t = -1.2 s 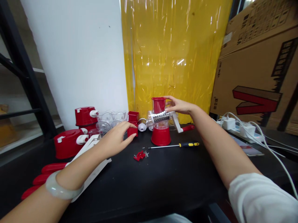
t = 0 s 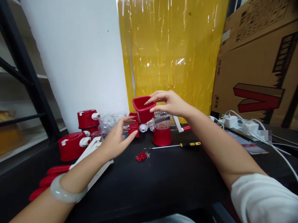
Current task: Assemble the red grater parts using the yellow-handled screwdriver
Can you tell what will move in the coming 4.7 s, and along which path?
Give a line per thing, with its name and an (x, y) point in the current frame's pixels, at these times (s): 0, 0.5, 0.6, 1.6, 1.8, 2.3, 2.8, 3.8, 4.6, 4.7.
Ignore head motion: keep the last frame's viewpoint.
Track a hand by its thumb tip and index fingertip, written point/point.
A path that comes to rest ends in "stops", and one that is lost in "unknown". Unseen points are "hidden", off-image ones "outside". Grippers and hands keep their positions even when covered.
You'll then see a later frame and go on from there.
red food pusher: (144, 110) (135, 120) (135, 121) (137, 121) (137, 120) (136, 120) (136, 120) (136, 120) (134, 117) (134, 117)
clear plastic grater housing: (161, 120) (161, 120) (161, 120) (161, 120) (161, 120) (161, 120) (161, 120) (161, 120) (164, 112) (164, 112)
left hand: (137, 131)/(133, 118) (136, 123)/(124, 109) (136, 120)/(124, 107) (136, 122)/(131, 120) (133, 121)/(129, 119) (131, 120)/(128, 118) (132, 120)/(128, 118) (133, 122)/(128, 120) (160, 120)/(153, 108) (160, 121)/(152, 108)
right hand: (149, 112)/(146, 106) (145, 114)/(140, 103) (149, 108)/(144, 99) (163, 97)/(163, 96) (163, 97)/(164, 97) (163, 97)/(165, 98) (164, 97)/(165, 98) (164, 98)/(165, 98) (158, 111)/(157, 98) (157, 111)/(157, 98)

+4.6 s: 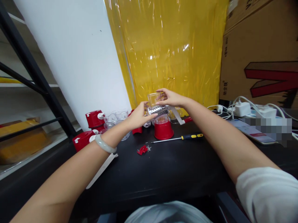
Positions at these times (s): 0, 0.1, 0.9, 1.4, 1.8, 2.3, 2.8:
white crank with red grip: (178, 116) (178, 116) (167, 125) (154, 128) (153, 129) (149, 125) (148, 125)
metal grater drum: (159, 110) (158, 110) (154, 100) (153, 102) (158, 106) (162, 106) (164, 109)
clear plastic grater housing: (157, 107) (157, 107) (152, 94) (152, 97) (159, 104) (162, 104) (164, 107)
red grater base: (163, 130) (164, 130) (151, 127) (160, 127) (166, 129) (162, 127) (163, 129)
left hand: (157, 115)/(150, 103) (157, 116)/(150, 104) (166, 110)/(145, 84) (163, 108)/(156, 97) (159, 110)/(160, 101) (156, 111)/(163, 99) (156, 109)/(150, 108)
right hand: (155, 106)/(155, 92) (154, 105)/(155, 92) (146, 91)/(155, 78) (151, 93)/(156, 77) (153, 95)/(159, 87) (151, 95)/(162, 94) (154, 95)/(165, 94)

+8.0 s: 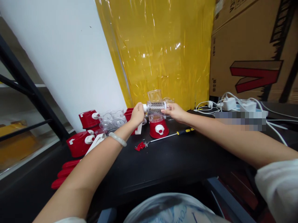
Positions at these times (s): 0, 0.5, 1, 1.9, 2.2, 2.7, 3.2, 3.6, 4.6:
white crank with red grip: hidden (139, 128) (135, 130) (128, 135) (125, 137) (122, 144) (122, 143) (121, 143) (132, 131)
metal grater drum: (156, 107) (156, 108) (165, 101) (171, 105) (187, 90) (159, 93) (153, 106) (153, 110) (154, 109)
right hand: (159, 112)/(161, 110) (158, 112)/(161, 111) (168, 108)/(170, 105) (176, 101)/(179, 102) (186, 79)/(190, 83) (154, 85)/(156, 87) (148, 102)/(151, 105) (148, 105)/(150, 105) (145, 96)/(152, 93)

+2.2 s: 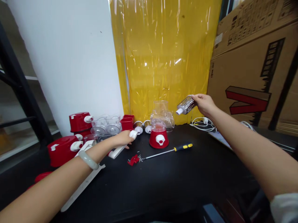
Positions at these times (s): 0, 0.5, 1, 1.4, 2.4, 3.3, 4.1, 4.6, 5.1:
white crank with red grip: (120, 149) (115, 156) (115, 155) (114, 155) (129, 143) stops
metal grater drum: (187, 105) (159, 104) (151, 116) (151, 120) (152, 119) stops
clear plastic grater housing: (161, 116) (161, 116) (161, 116) (161, 116) (159, 116) (159, 117) (169, 111) stops
left hand: (134, 141)/(135, 138) (128, 147)/(128, 144) (127, 149)/(128, 146) (129, 150)/(128, 145) (157, 136)/(152, 131) (156, 136)/(149, 138) (163, 134)/(156, 122) (156, 121)/(155, 119) (154, 121)/(156, 117)
right hand: (188, 95)/(191, 100) (155, 95)/(157, 98) (147, 111)/(149, 115) (147, 114)/(149, 114) (147, 107)/(153, 104) (153, 108)/(150, 102) (166, 99)/(164, 90) (166, 99)/(166, 93) (166, 99)/(167, 93)

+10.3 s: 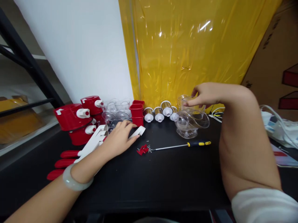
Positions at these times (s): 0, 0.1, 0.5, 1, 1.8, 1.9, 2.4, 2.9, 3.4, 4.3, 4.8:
white crank with red grip: (133, 136) (133, 136) (132, 137) (137, 134) (141, 134) (141, 134) (140, 134) (140, 134) (141, 134) (141, 134) (140, 130)
clear plastic grater housing: (189, 119) (186, 119) (176, 123) (175, 125) (201, 115) (204, 114) (205, 112) (199, 112) (195, 111) (192, 110) (193, 110)
left hand: (140, 135)/(138, 128) (137, 135)/(134, 130) (134, 140)/(132, 139) (134, 137)/(135, 134) (136, 136)/(137, 135) (136, 136)/(137, 135) (137, 136)/(138, 135) (136, 136)/(137, 135) (137, 137)/(138, 136) (137, 137)/(138, 135) (136, 134)/(136, 132)
right hand: (182, 106)/(191, 103) (179, 108)/(186, 104) (170, 114)/(181, 112) (168, 116)/(178, 114) (203, 104)/(195, 91) (206, 103)/(199, 91) (207, 107)/(199, 99) (203, 107)/(195, 97) (197, 107)/(192, 96) (192, 106)/(189, 95) (195, 93)/(193, 79)

